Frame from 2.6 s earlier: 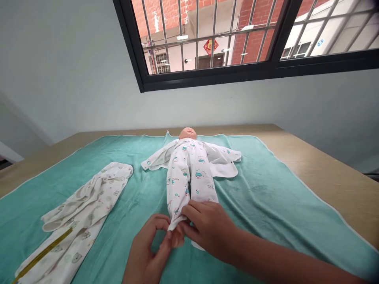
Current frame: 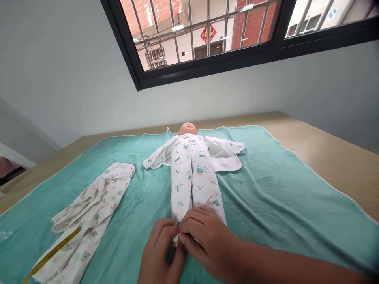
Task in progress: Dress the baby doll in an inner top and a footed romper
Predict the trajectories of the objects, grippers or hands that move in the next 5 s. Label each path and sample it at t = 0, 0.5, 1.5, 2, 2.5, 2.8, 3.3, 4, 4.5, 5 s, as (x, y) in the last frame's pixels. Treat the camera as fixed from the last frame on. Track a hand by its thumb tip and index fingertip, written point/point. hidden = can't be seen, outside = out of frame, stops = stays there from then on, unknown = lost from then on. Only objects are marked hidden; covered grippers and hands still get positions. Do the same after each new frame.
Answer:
white baby pants with teal print: (194, 180) (193, 178) (193, 176) (194, 177) (193, 178) (193, 179) (193, 186) (196, 200) (191, 190) (191, 190)
white long-sleeved baby top with teal print: (200, 148) (200, 148) (200, 148) (200, 148) (200, 148) (200, 148) (200, 148) (200, 148) (196, 149) (188, 148)
left hand: (180, 237)/(184, 238) (167, 238)/(172, 235) (165, 231)/(171, 223) (166, 232)/(168, 235) (178, 228)/(180, 230) (181, 234)/(175, 237) (157, 247)/(158, 239) (193, 178)/(194, 165) (165, 160)/(159, 155) (163, 156)/(165, 160)
right hand: (183, 235)/(185, 241) (179, 246)/(186, 238) (192, 229)/(188, 229) (194, 222)/(192, 229) (197, 228)/(185, 225) (201, 237)/(185, 230) (186, 253)/(189, 252) (195, 199)/(188, 194) (199, 187)/(204, 201) (170, 134)/(176, 136)

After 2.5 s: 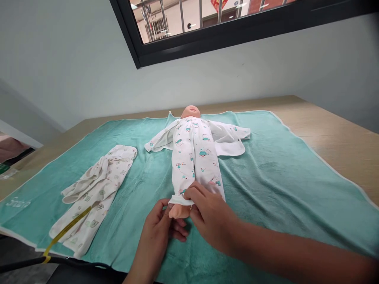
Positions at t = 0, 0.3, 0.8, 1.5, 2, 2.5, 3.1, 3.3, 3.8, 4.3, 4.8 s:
white baby pants with teal print: (195, 160) (195, 162) (194, 168) (195, 182) (197, 178) stops
white long-sleeved baby top with teal print: (203, 131) (203, 131) (203, 131) (203, 131) (199, 133) (190, 132) (195, 134) (196, 134) (195, 133) (190, 135) (194, 136)
left hand: (179, 205)/(181, 206) (182, 210)/(176, 213) (159, 220)/(160, 213) (195, 160)/(196, 148) (167, 144)/(162, 139) (165, 139)/(167, 143) (167, 141)/(166, 144) (168, 142)/(169, 146) (160, 133)/(161, 135) (186, 150)/(191, 148) (171, 155)/(173, 148)
right hand: (197, 206)/(186, 203) (201, 213)/(185, 207) (185, 226)/(188, 225) (197, 180)/(190, 175) (201, 169)/(205, 182) (173, 117)/(179, 119) (177, 121)/(176, 119) (173, 125)/(176, 127) (177, 112)/(178, 117) (187, 116)/(188, 119) (227, 126)/(233, 135)

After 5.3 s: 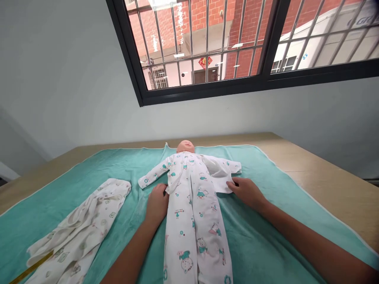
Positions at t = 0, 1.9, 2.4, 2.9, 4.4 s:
white long-sleeved baby top with teal print: (189, 170) (189, 171) (194, 170) (201, 171) (192, 170)
left hand: (169, 189)/(171, 192) (171, 202)/(163, 211) (196, 190)/(200, 185) (214, 185)/(216, 180) (192, 172)/(195, 165)
right hand: (227, 182)/(234, 191) outside (231, 181)/(246, 181) (220, 171)/(223, 171) (191, 195)/(200, 206)

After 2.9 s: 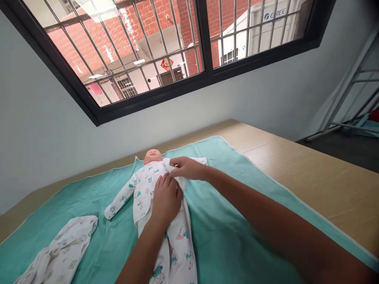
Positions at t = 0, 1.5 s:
left hand: (177, 188)/(180, 182) (153, 183)/(157, 175)
right hand: (174, 175)/(178, 173) (151, 209)/(161, 217)

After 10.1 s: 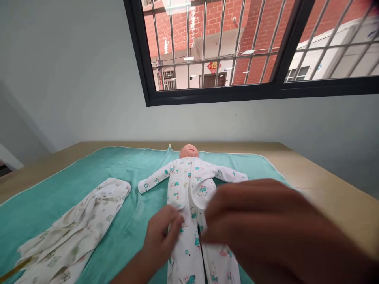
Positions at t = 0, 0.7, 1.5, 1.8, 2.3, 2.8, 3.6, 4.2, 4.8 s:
left hand: (181, 215)/(184, 225) (191, 183)/(185, 189) (191, 180)/(191, 186) (188, 181)/(190, 184) (188, 186)/(191, 183) (186, 186)/(190, 184) (184, 175)/(187, 169) (189, 172)/(189, 173) (187, 169)/(188, 171)

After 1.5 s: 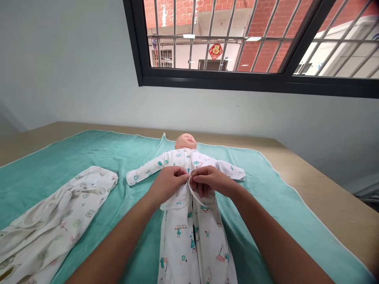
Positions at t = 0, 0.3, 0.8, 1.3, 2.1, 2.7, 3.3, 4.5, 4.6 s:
left hand: (190, 175)/(188, 182) (186, 176)/(188, 179) (185, 181)/(188, 177) (183, 181)/(188, 179) (181, 169)/(185, 161) (186, 166)/(187, 166) (185, 162)/(185, 164) (188, 161)/(190, 162) (187, 162)/(190, 163)
right hand: (194, 180)/(193, 186) (190, 185)/(193, 185) (190, 185)/(192, 185) (188, 185)/(192, 182) (188, 164)/(192, 164) (191, 165)/(194, 168) (189, 165)/(190, 167) (190, 166)/(192, 166) (191, 166)/(192, 165)

